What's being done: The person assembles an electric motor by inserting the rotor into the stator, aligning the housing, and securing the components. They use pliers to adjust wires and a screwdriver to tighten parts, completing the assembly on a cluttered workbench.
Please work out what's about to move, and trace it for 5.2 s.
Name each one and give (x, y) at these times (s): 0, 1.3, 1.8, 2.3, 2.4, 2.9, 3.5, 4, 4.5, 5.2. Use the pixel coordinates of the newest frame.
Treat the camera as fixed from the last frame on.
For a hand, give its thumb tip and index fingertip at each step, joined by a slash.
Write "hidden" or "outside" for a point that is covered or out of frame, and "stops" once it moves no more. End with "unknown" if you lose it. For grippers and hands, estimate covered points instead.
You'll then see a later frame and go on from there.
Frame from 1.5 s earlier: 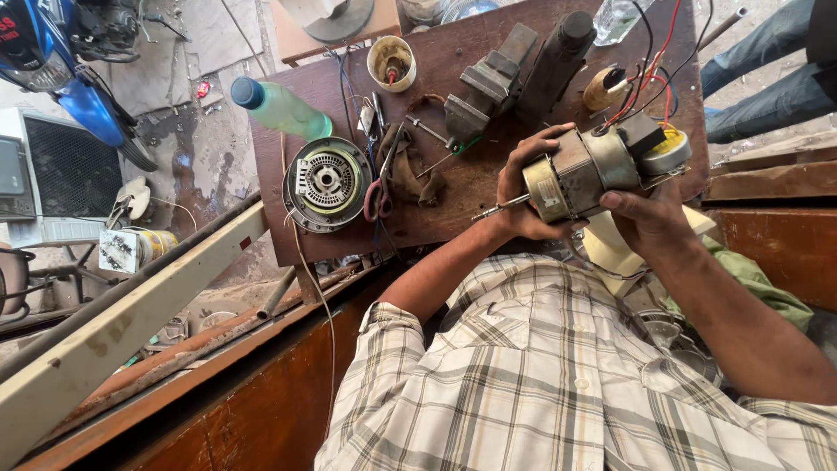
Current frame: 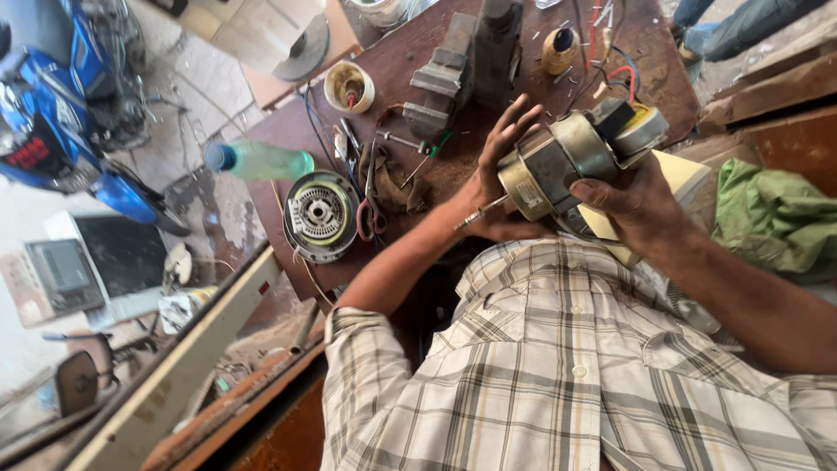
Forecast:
metal fan motor with attached cream plastic stand: (565, 162) (566, 174) (552, 175) (556, 182) (559, 183) (533, 160) (557, 165) (713, 122) outside (655, 161)
left hand: (555, 222)/(515, 125) (565, 221)/(542, 148) (534, 220)/(541, 124) (540, 218)/(549, 126) (541, 218)/(547, 124) (551, 200)/(533, 97) (558, 223)/(566, 109) (628, 194)/(774, 52) (701, 155)/outside (595, 191)/(660, 125)
right hand: (580, 189)/(576, 137) (549, 236)/(630, 135) (547, 238)/(613, 144) (613, 234)/(659, 127) (604, 227)/(634, 145) (636, 281)/(676, 218) (661, 206)/(673, 176) outside/(828, 78) outside (723, 158)/(721, 141)

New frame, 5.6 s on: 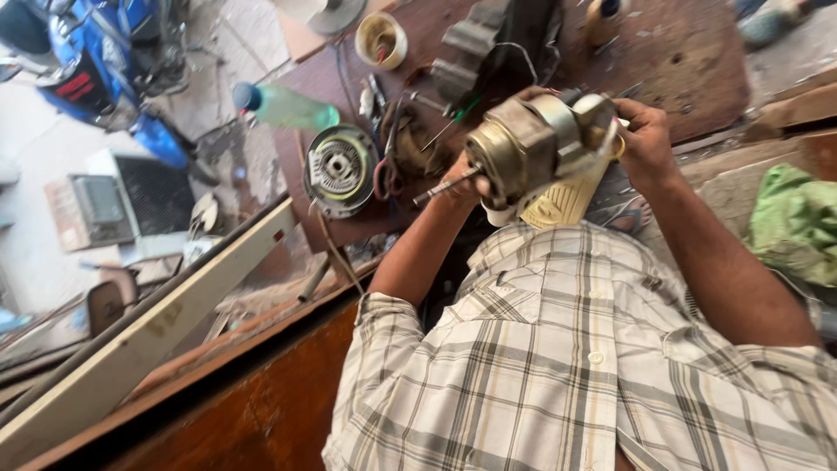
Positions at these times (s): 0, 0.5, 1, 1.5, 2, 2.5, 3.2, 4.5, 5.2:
metal fan motor with attached cream plastic stand: (530, 144) (451, 141) (452, 110) (464, 110) (461, 122) (443, 147) (464, 173) (527, 155) (550, 162)
left hand: (490, 186)/(525, 89) (432, 142)/(437, 85) (462, 131)/(467, 78) (466, 131)/(474, 83) (471, 130)/(483, 86) (467, 144)/(486, 104) (465, 163)/(503, 131) (447, 169)/(544, 92) (495, 153)/(527, 129)
right hand: (602, 118)/(592, 108) (527, 174)/(527, 159) (514, 137)/(512, 117) (507, 148)/(507, 123) (489, 190)/(496, 142) (501, 232)/(490, 190) (540, 232)/(541, 216) (555, 218)/(563, 103) (563, 217)/(564, 127)

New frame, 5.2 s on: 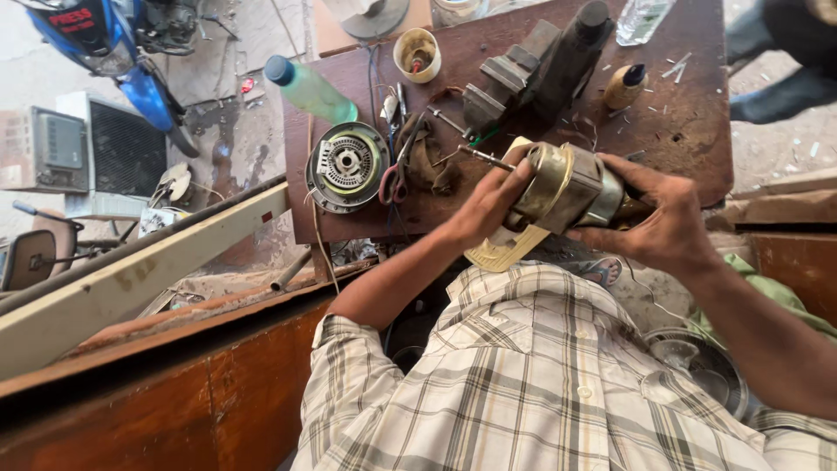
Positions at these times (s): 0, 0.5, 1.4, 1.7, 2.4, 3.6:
metal fan motor with attached cream plastic stand: (570, 190) (536, 231) (544, 258) (501, 240) (454, 203) (442, 202)
left hand: (524, 169)/(548, 156) (527, 267)/(516, 198) (523, 292)/(515, 219) (492, 279)/(469, 213) (457, 234)/(414, 173) (448, 233)/(406, 170)
right hand: (575, 242)/(591, 160) (552, 280)/(561, 202) (574, 295)/(558, 226) (537, 271)/(527, 195) (485, 212)/(475, 177) (485, 228)/(455, 164)

